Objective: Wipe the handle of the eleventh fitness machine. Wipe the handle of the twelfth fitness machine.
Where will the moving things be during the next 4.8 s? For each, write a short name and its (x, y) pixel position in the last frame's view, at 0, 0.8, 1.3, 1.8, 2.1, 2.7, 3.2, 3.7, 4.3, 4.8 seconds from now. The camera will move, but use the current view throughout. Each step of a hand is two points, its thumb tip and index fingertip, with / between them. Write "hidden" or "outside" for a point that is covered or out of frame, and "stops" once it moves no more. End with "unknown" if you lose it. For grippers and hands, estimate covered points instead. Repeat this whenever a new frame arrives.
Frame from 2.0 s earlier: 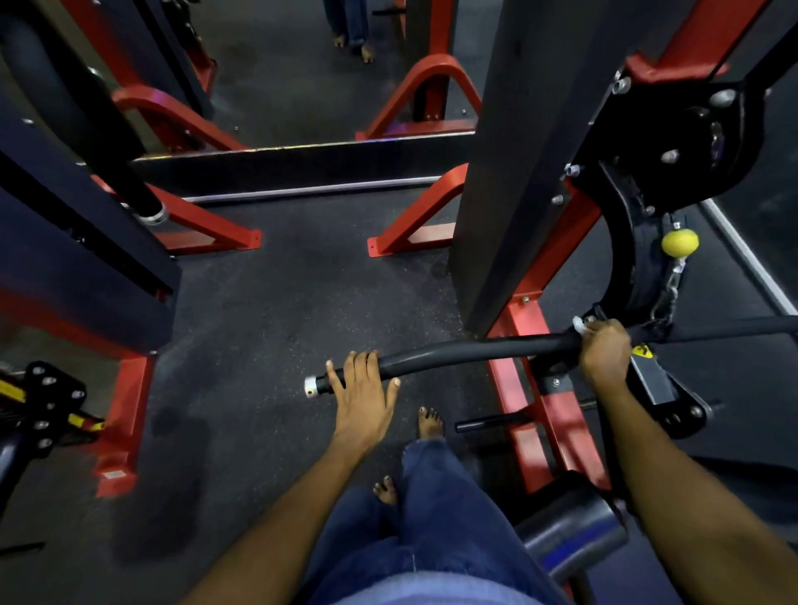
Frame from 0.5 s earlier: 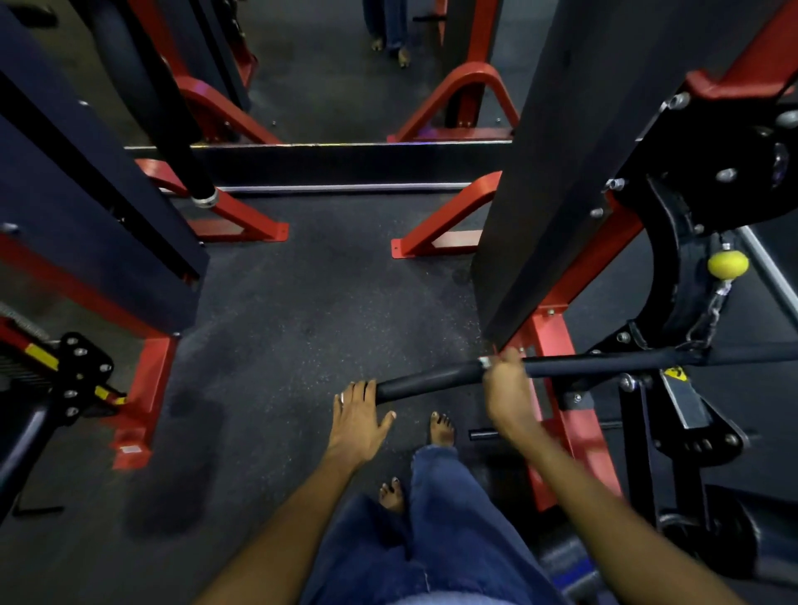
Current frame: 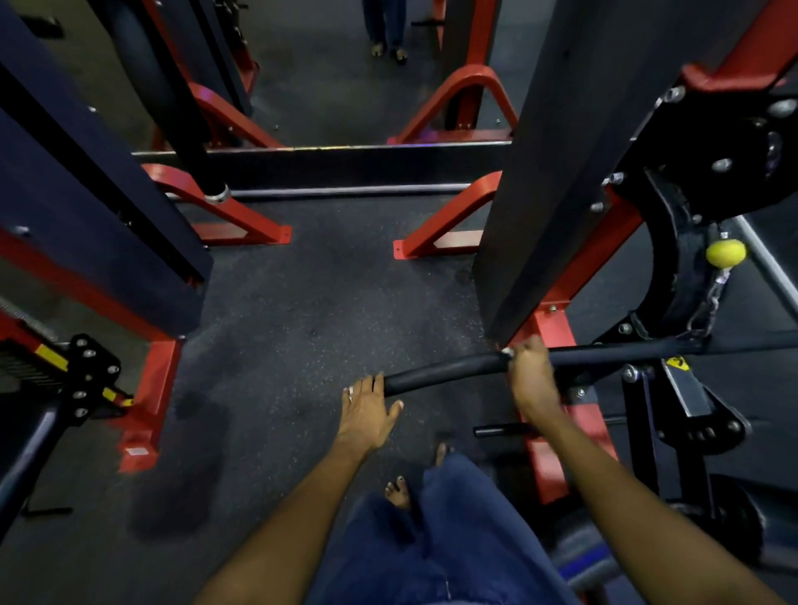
crumpled white tissue: (509, 353) (706, 463) outside hidden hidden hidden hidden hidden outside outside
left hand: (398, 397)/(376, 369) (602, 459)/(586, 400) outside unknown
right hand: (520, 359)/(513, 359) (727, 471)/(702, 443) outside unknown

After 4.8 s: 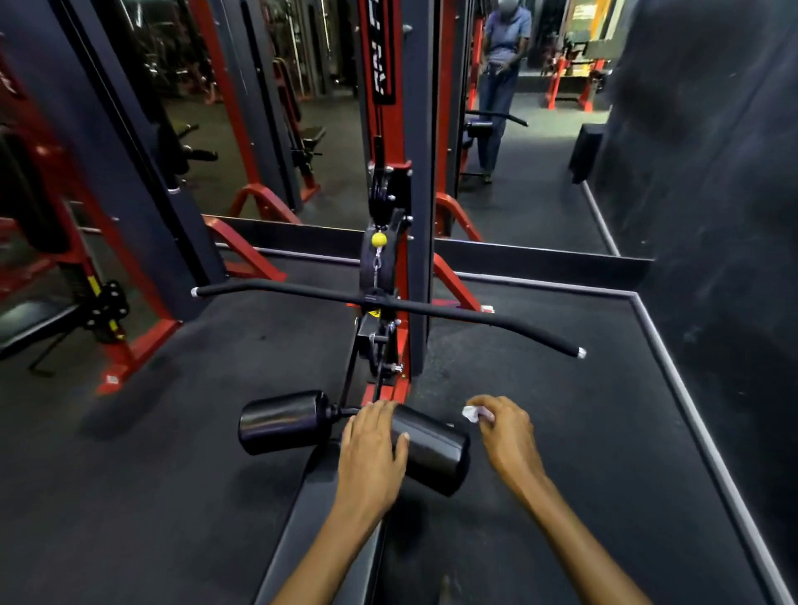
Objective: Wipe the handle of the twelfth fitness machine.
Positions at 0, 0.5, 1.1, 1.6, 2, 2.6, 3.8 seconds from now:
crumpled white tissue: (475, 413) (445, 313) (409, 300) (411, 298) (395, 295) (402, 298) (461, 309)
left hand: (401, 433)/(392, 399) (388, 300)/(377, 286) (387, 292)/(384, 271) (386, 290)/(382, 273) (388, 289)/(385, 272) (391, 279)/(388, 257) (391, 279)/(388, 257)
right hand: (488, 418)/(467, 407) (446, 311)/(441, 311) (415, 305)/(411, 304) (412, 299)/(409, 300) (397, 294)/(393, 298) (405, 297)/(402, 298) (463, 309)/(460, 307)

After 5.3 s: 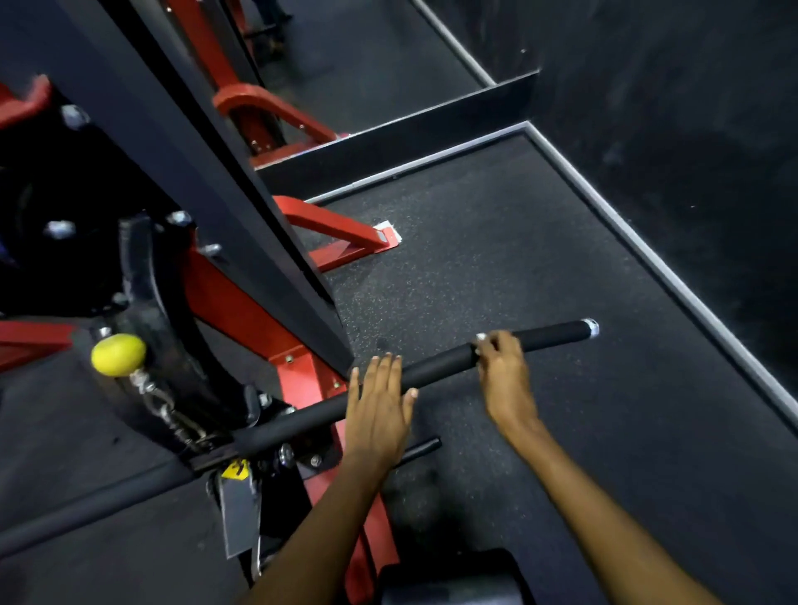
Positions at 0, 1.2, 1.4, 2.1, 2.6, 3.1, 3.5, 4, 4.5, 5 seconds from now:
crumpled white tissue: (481, 339) (566, 336) (588, 334) (550, 350) (594, 340) (535, 339) (496, 351) (458, 365) (448, 363) (435, 369)
left hand: (411, 393)/(396, 378) (467, 365)/(456, 344) (464, 366)/(456, 342) (469, 370)/(453, 338) (471, 374)/(456, 337) (423, 379)/(411, 341) (424, 379)/(408, 334) (360, 401)/(342, 361) (330, 422)/(301, 380) (318, 437)/(296, 389)
right hand: (480, 344)/(478, 351) (568, 341)/(562, 339) (591, 332)/(588, 336) (550, 353)/(550, 340) (590, 339)/(588, 326) (529, 345)/(526, 333) (491, 358)/(504, 342) (458, 368)/(453, 354) (449, 366)/(452, 354) (432, 373)/(434, 360)

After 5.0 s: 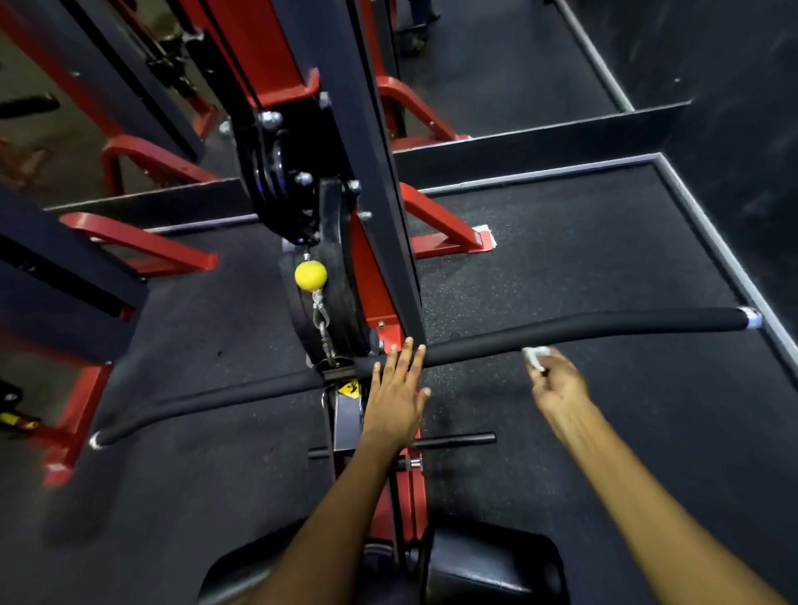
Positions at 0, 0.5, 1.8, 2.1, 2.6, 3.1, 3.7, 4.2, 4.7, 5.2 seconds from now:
crumpled white tissue: (536, 357) (544, 355) (378, 354) (399, 352) hidden hidden (463, 350) outside hidden hidden
left hand: (425, 383)/(417, 340) (368, 390)/(349, 353) (349, 340)/(316, 306) (350, 339)/(316, 306) (351, 340)/(316, 306) (353, 341)/(318, 307) (352, 384)/(329, 351) outside unknown
right hand: (532, 360)/(539, 349) (538, 360)/(546, 345) (392, 365)/(382, 353) (408, 351)/(399, 348) (471, 351)/(467, 349) (470, 343)/(461, 334) (469, 355)/(459, 344) outside unknown

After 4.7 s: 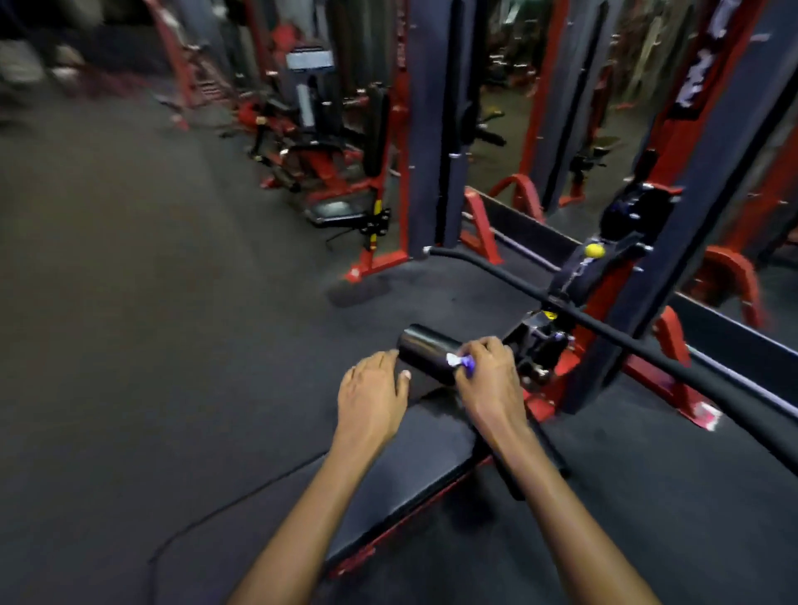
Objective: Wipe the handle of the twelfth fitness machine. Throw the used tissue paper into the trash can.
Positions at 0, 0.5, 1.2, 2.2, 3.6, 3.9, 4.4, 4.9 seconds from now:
crumpled white tissue: (460, 362) (85, 578) outside outside outside outside outside outside
left hand: (402, 366)/(393, 344) outside outside outside outside outside outside outside
right hand: (466, 366)/(461, 358) (88, 575)/(80, 567) outside outside outside outside outside outside

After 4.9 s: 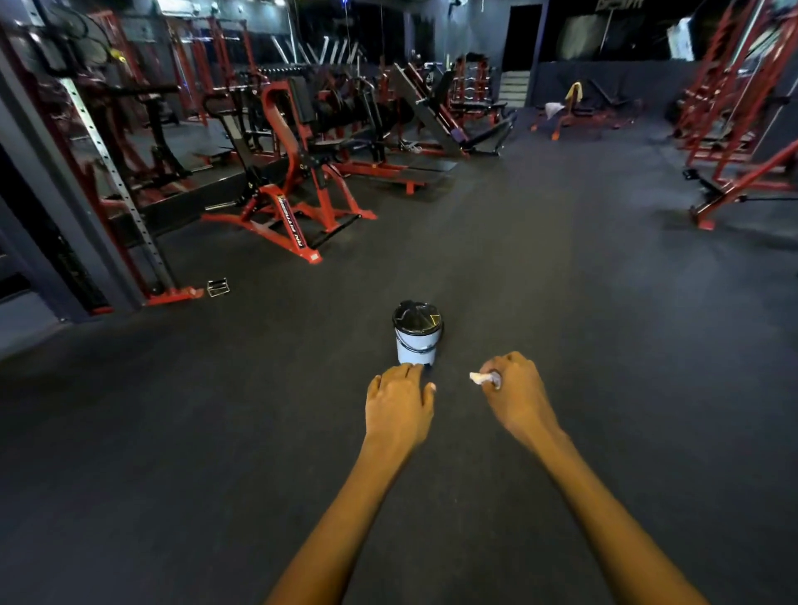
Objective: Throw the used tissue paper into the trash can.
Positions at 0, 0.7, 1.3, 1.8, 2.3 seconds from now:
crumpled white tissue: (485, 378) (472, 242) (451, 221) (434, 234) (422, 239)
left hand: (429, 380)/(418, 361) (441, 241)/(434, 237) (420, 216)/(414, 216) (404, 222)/(397, 223) (392, 227)/(386, 230)
right hand: (488, 378)/(479, 373) (474, 240)/(469, 240) (452, 221)/(449, 222) (434, 233)/(432, 235) (423, 235)/(420, 236)

